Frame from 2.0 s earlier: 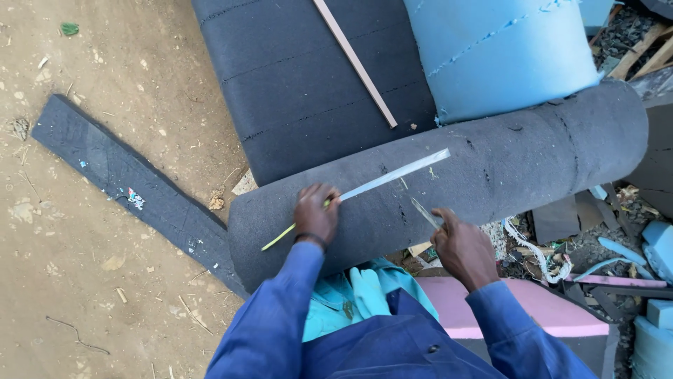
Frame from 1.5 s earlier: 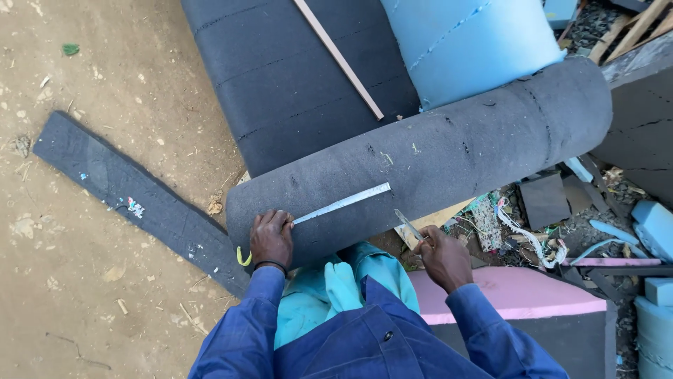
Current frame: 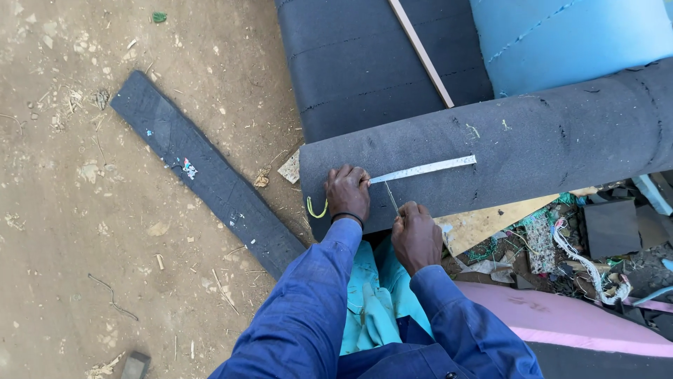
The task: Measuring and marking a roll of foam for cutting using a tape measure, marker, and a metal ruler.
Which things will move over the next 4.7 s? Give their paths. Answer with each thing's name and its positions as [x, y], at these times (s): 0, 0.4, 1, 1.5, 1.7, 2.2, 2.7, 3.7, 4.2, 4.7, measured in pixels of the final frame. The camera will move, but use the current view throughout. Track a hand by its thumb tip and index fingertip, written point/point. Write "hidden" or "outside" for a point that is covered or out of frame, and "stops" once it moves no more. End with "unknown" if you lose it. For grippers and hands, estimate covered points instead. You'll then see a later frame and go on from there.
tape measure with yellow strap: [400, 175] [399, 174] [399, 172] [398, 169] [400, 173] [405, 208] stops
long metal knife blade: [393, 201] [391, 200] [394, 213] [391, 209] [405, 234] [431, 260] [432, 251] [453, 204] [453, 205] [402, 240]
left hand: [368, 183]/[364, 184] [367, 183]/[364, 185] [367, 183]/[362, 183] [365, 181]/[362, 181] [365, 185]/[362, 184] [374, 216]/[370, 214] stops
right hand: [400, 220]/[401, 216] [395, 218]/[398, 214] [401, 234]/[404, 230] [398, 231]/[401, 230] [411, 255]/[414, 252] [437, 282]/[439, 278] [438, 271]/[440, 266] [462, 220]/[463, 217] [461, 222]/[462, 218] [405, 260]/[409, 255]

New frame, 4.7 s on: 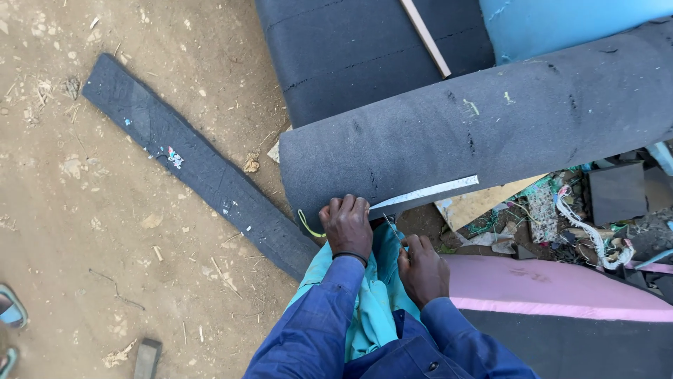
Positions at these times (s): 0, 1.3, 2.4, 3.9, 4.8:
tape measure with yellow strap: [402, 199] [401, 189] [401, 191] [364, 123] [373, 115]
long metal knife blade: [396, 232] [388, 225] [391, 221] [421, 174] [385, 144]
left hand: [369, 207]/[366, 211] [363, 211]/[359, 211] [365, 213]/[361, 213] [326, 133]/[330, 136] [341, 126]/[338, 127]
right hand: [401, 252]/[405, 246] [392, 246]/[395, 242] [395, 242]/[399, 242] [434, 192]/[417, 159] [391, 161]/[382, 137]

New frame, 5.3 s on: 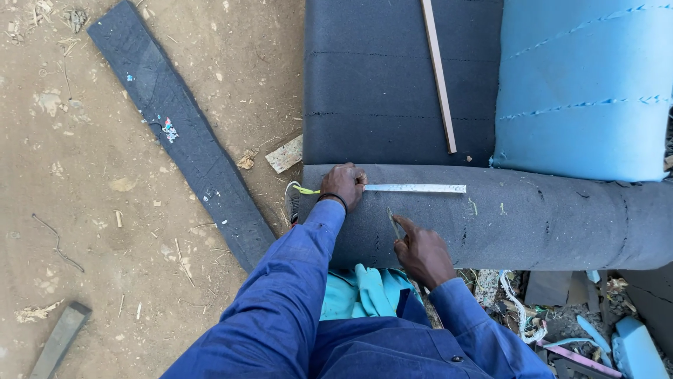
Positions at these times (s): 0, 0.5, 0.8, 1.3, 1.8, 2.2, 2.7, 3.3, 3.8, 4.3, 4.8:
tape measure with yellow strap: [394, 187] [395, 188] [395, 187] [395, 187] [395, 187] [394, 188] [395, 191] [397, 200] stops
long metal knife blade: [396, 226] [388, 210] [386, 209] [390, 234] [387, 254] [384, 236] [382, 258] [380, 273] [416, 272] [525, 265] [498, 236]
left hand: [363, 184]/[361, 186] [362, 186]/[359, 188] [363, 185]/[359, 187] [362, 185]/[358, 188] [357, 185]/[363, 188] [359, 186]/[362, 188] [360, 191]/[361, 192] [361, 200]/[363, 200] stops
right hand: [399, 248]/[396, 225] [391, 231]/[384, 209] [390, 225]/[383, 204] [394, 253]/[386, 229] [396, 277]/[384, 247] [390, 261]/[383, 230] [391, 291]/[383, 256] [388, 307]/[383, 273] [417, 298]/[423, 265] [528, 232]/[555, 210] [497, 260]/[491, 235]

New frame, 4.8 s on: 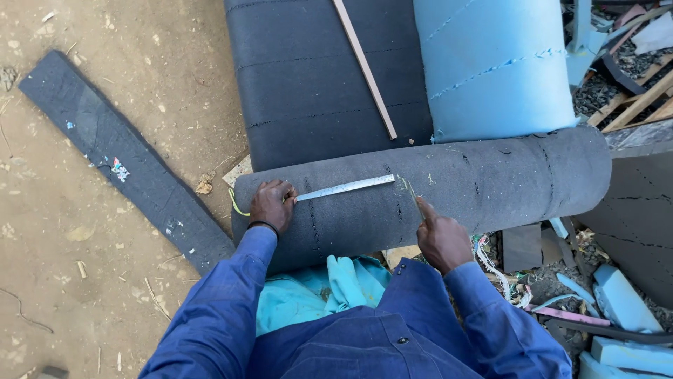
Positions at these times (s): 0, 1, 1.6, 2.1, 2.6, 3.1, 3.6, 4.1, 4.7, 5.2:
tape measure with yellow strap: [326, 192] [326, 194] [325, 194] [322, 186] [325, 199] [332, 220] [336, 234] stops
long metal knife blade: [419, 205] [408, 198] [416, 216] [428, 222] [411, 226] [415, 246] [425, 243] [413, 250] [410, 251] [409, 263]
left hand: [293, 200]/[290, 199] [292, 200]/[290, 200] [291, 200]/[289, 200] [289, 197]/[288, 196] [290, 205]/[288, 202] [296, 228]/[297, 229] [303, 243]/[302, 243] stops
right hand: [420, 228]/[414, 206] [415, 220]/[407, 201] [416, 230]/[406, 211] [406, 197]/[397, 181] [423, 246]/[410, 223] [424, 274]/[421, 240] [428, 270]/[427, 256] [415, 271]/[416, 266] [415, 275]/[414, 269] [413, 290]/[411, 284]

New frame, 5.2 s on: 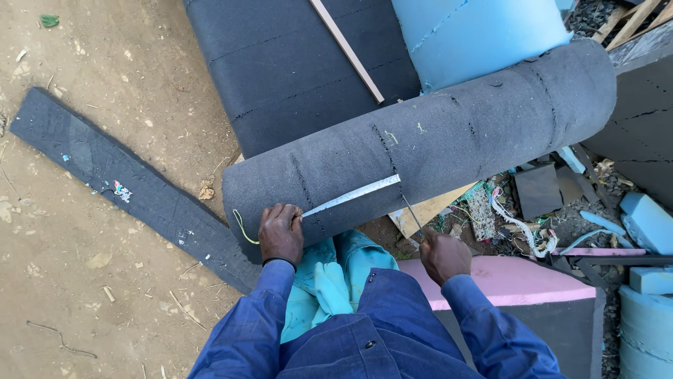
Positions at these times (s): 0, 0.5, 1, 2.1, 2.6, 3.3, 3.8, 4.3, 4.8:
tape measure with yellow strap: [333, 203] [334, 206] [336, 217] [337, 216] [336, 218] [328, 174] [365, 152] [389, 118] [394, 141]
long metal knife blade: [414, 218] [414, 213] [419, 221] [414, 224] [420, 251] [413, 166] [464, 199] [490, 152] [489, 114]
left hand: [300, 218]/[298, 218] [301, 219]/[299, 220] [305, 233]/[304, 234] [305, 232]/[304, 231] [302, 235]/[301, 234] [293, 193]/[293, 195] [329, 178]/[329, 176] [373, 159]/[371, 161] [397, 144]/[392, 156]
right hand: [422, 244]/[421, 240] [422, 236]/[420, 231] [426, 249]/[428, 242] [421, 251]/[421, 252] [424, 280]/[433, 282] [423, 191]/[424, 183] [477, 229]/[472, 201] [503, 177]/[488, 148] [499, 129]/[485, 111]

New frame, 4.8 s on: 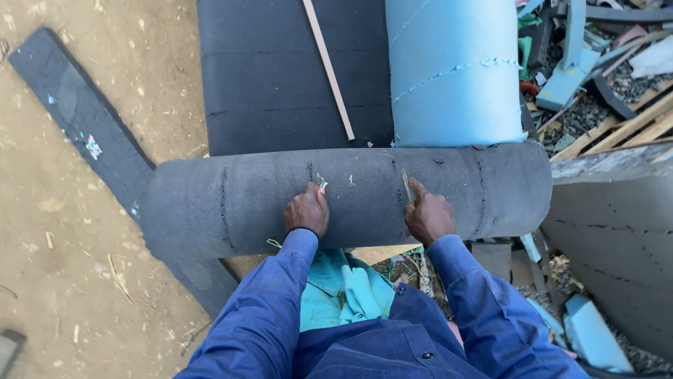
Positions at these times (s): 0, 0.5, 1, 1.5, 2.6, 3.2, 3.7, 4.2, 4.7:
long metal knife blade: [408, 189] [411, 185] [441, 226] [414, 218] [408, 245] [408, 247] [406, 264] [407, 198] [411, 230]
right hand: [411, 207]/[408, 185] [410, 191]/[404, 173] [415, 199]/[405, 183] [426, 240]/[415, 218] [414, 276]/[410, 250] [415, 279]/[411, 252] [412, 290]/[408, 263] [413, 226]/[407, 202] [421, 258]/[414, 235]

